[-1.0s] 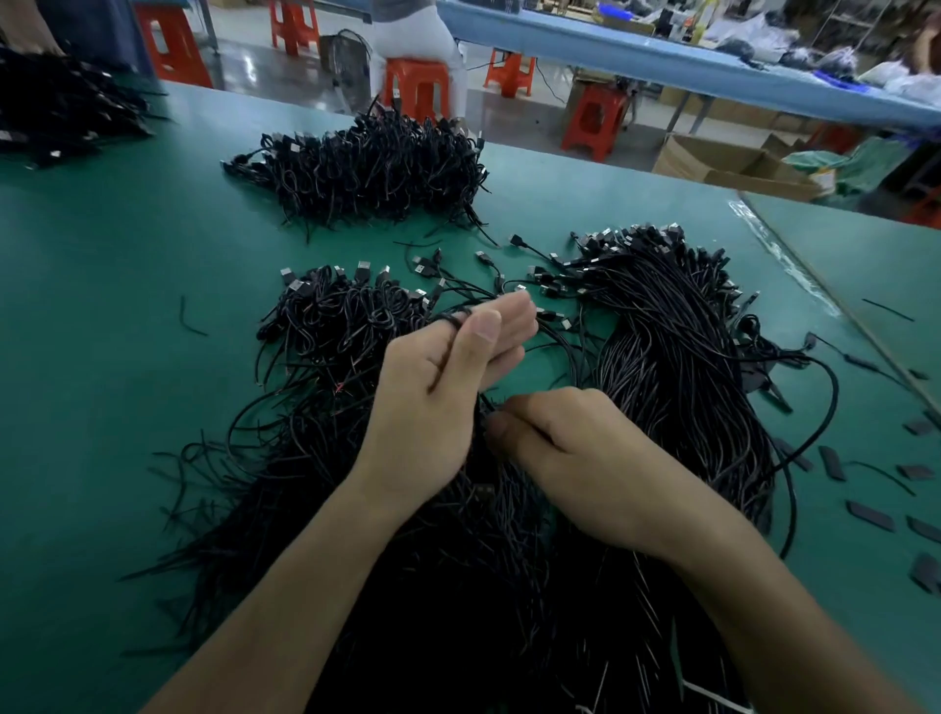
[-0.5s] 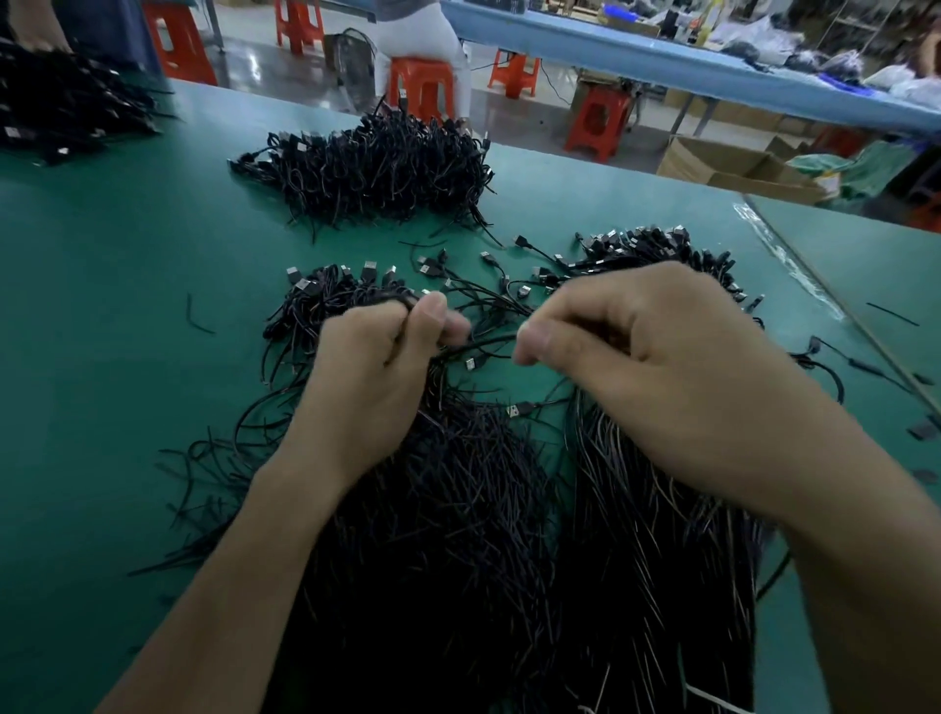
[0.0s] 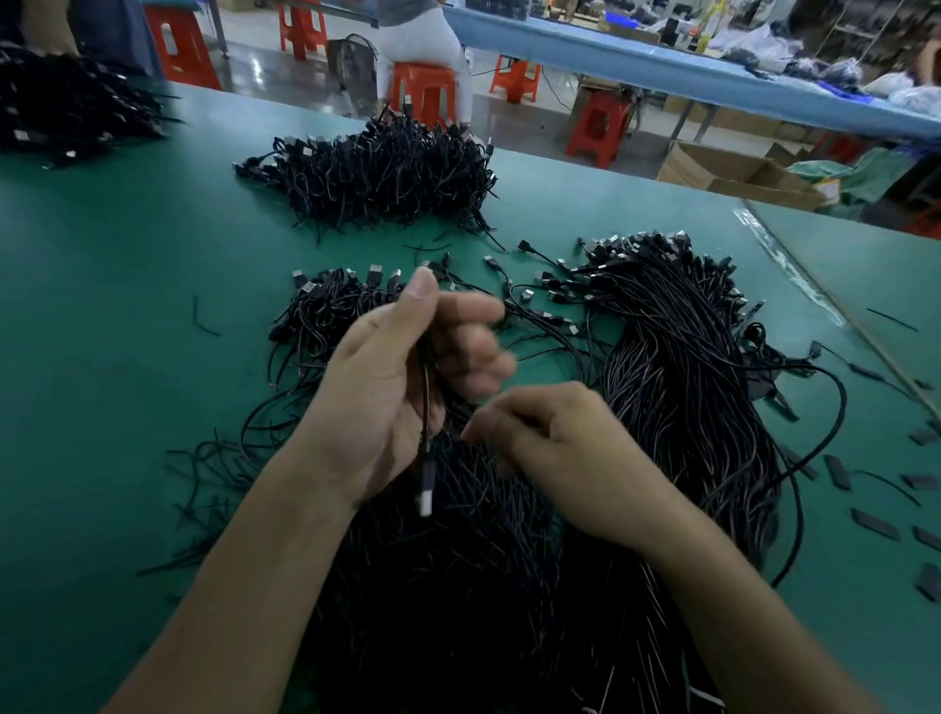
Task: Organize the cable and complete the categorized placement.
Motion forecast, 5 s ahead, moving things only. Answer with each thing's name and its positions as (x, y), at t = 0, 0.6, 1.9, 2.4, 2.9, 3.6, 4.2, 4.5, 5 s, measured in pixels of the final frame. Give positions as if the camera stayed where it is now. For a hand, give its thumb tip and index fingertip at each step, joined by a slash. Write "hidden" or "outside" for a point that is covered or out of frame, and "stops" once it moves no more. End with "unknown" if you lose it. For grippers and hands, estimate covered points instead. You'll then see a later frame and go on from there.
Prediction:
black USB cable: (428, 380) (517, 393) (462, 359) (454, 346) (456, 343) (434, 327) (472, 372) (460, 356) (452, 352)
black twist tie: hidden hidden hidden hidden hidden (513, 468) (507, 362) (487, 370) (452, 352)
left hand: (432, 281)/(505, 321) (525, 351)/(481, 450) (460, 311)/(444, 402) (445, 307)/(420, 400) (442, 301)/(411, 380) (414, 282)/(452, 372) (467, 315)/(523, 342) (443, 293)/(522, 321) (437, 293)/(500, 351)
right hand: (471, 413)/(470, 450) (520, 395)/(530, 382) (493, 414)/(525, 396) (473, 494)/(498, 512) (473, 485)/(487, 504) (512, 466)/(513, 483) (516, 345)/(512, 356) (488, 374)/(484, 375) (476, 382)/(465, 385)

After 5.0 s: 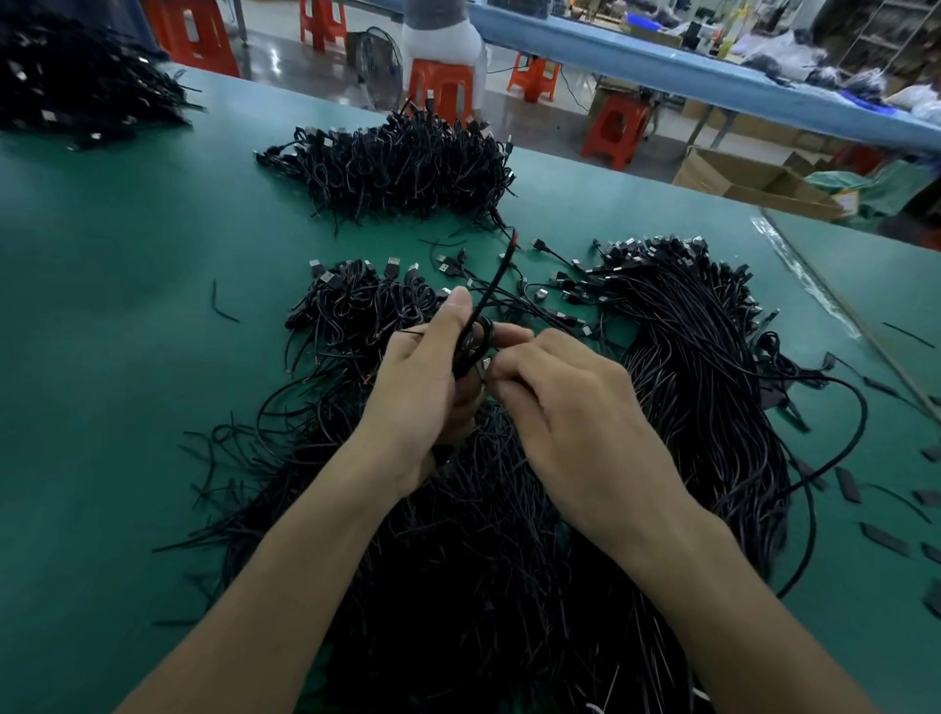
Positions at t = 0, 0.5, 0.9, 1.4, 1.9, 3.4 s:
black USB cable: (473, 346) (486, 416) (512, 440) (507, 428) (536, 323) (537, 404)
black twist tie: (473, 346) hidden hidden hidden (533, 339) hidden
left hand: (460, 287)/(522, 347) (510, 358)/(473, 414) (562, 511)/(545, 498) (536, 457)/(523, 463) (534, 360)/(539, 332) (575, 373)/(578, 383)
right hand: (496, 377)/(485, 380) (509, 395)/(501, 396) (498, 417)/(500, 393) (505, 426)/(500, 406) (540, 340)/(533, 347) (539, 353)/(530, 380)

